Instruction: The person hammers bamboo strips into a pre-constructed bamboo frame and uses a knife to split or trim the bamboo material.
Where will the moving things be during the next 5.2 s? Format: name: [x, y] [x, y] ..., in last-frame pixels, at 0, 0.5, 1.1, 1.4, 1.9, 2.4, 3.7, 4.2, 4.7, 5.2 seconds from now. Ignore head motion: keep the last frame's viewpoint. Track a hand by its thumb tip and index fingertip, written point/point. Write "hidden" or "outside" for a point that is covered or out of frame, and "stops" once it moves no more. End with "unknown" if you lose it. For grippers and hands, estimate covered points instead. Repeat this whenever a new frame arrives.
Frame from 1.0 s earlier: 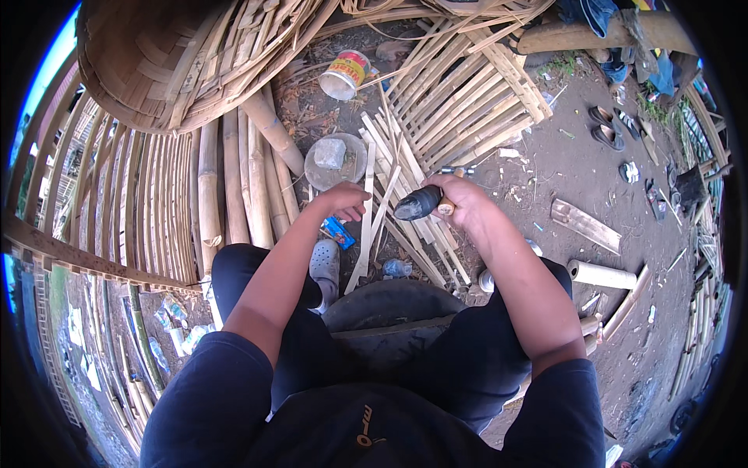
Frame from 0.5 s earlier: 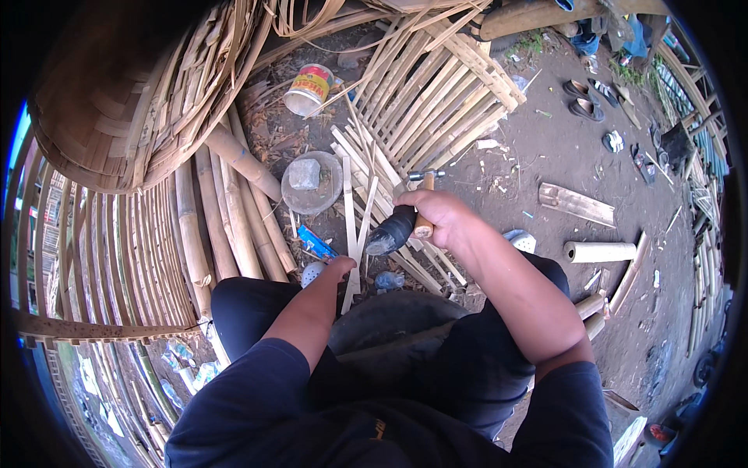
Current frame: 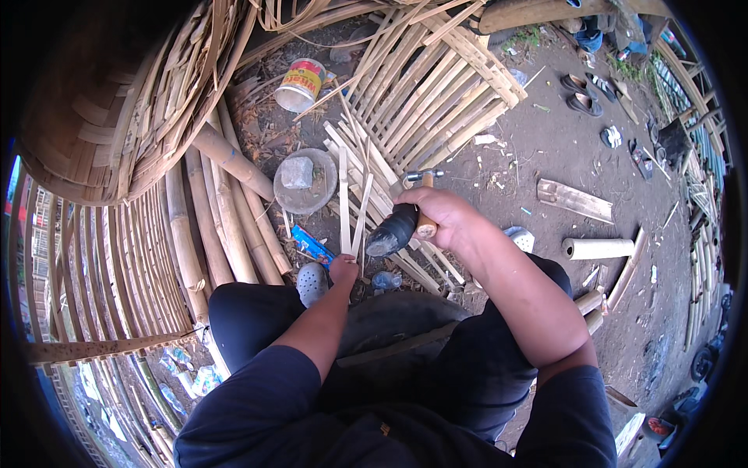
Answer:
knife with black wrapped handle: [393, 230] [401, 223] [405, 219] [409, 220] [412, 218] [414, 218] [414, 217] [416, 216] [405, 204] [389, 196]
wooden-handled hammer: [427, 201] [436, 201] [439, 198] [441, 200] [445, 199] [446, 200] [446, 202] [448, 204] [438, 195] [417, 190]
flat pale bamboo strip: [344, 205] [361, 159] [368, 164] stops
flat pale bamboo strip: [359, 232] [356, 235] [353, 239] [356, 241] [357, 242] [357, 241] [367, 230] [364, 217] hidden hidden
left hand: [353, 266]/[354, 260] [376, 208]/[369, 201] [353, 278]/[346, 272] [350, 282]/[345, 273] [353, 283]/[351, 279] [348, 283]/[349, 279] [363, 223]/[367, 224] [359, 207]/[357, 205] [356, 149]/[355, 133] [419, 146]/[415, 75]
right hand: [395, 195]/[396, 197] [403, 192]/[406, 191] [406, 191]/[408, 187] [412, 192]/[412, 189] [415, 189]/[417, 187] [418, 191]/[417, 190] [419, 191]/[418, 188] [422, 191]/[421, 189] [414, 180]/[414, 178] [396, 173]/[395, 174]

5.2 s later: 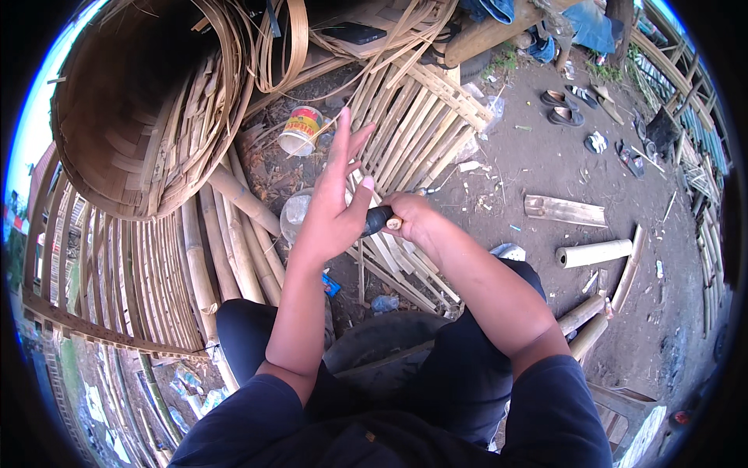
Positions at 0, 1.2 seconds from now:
knife with black wrapped handle: [376, 220] [372, 247]
wooden-handled hammer: [400, 213] [384, 209]
left hand: [368, 166]/[362, 117] [374, 209]/[392, 236]
right hand: [381, 200]/[380, 201] [373, 212]/[382, 226]

